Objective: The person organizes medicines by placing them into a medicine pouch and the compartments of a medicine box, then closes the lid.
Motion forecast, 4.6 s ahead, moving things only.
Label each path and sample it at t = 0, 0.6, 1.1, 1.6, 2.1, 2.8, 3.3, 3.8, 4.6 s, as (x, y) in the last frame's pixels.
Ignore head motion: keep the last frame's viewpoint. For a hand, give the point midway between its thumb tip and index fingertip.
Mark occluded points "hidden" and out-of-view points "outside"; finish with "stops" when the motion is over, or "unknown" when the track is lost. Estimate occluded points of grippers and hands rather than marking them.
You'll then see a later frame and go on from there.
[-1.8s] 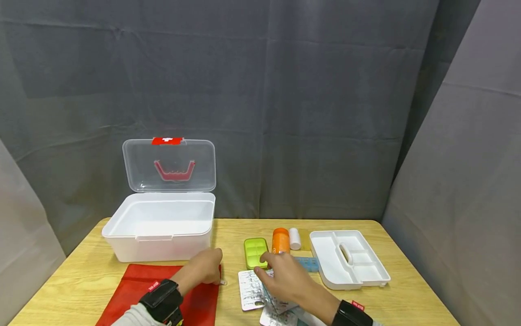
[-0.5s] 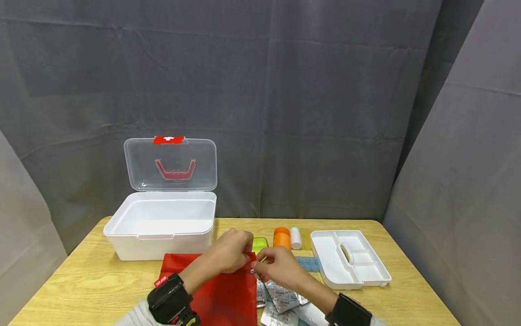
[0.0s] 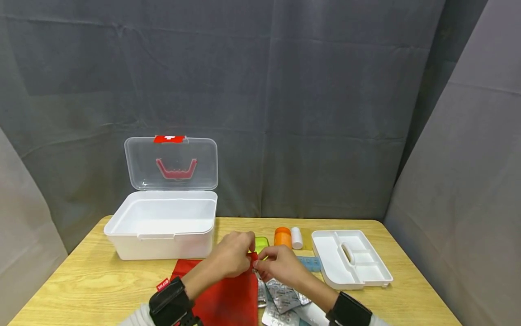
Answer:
red zippered medicine pouch: (216, 295) (217, 299) (218, 300) (218, 300) (219, 300) (221, 298) (225, 291) (239, 283) hidden
left hand: (258, 253) (273, 267) (267, 261) (269, 266) (260, 267) (259, 271) (252, 267) (227, 260) unknown
right hand: (262, 262) (265, 261) (266, 262) (266, 262) (268, 263) (268, 264) (276, 259) (293, 252) unknown

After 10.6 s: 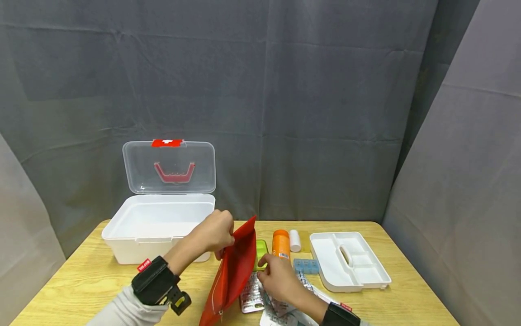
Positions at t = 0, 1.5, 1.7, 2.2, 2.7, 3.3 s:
right hand: (266, 268) (265, 281) (268, 279) (267, 274) (270, 274) unknown

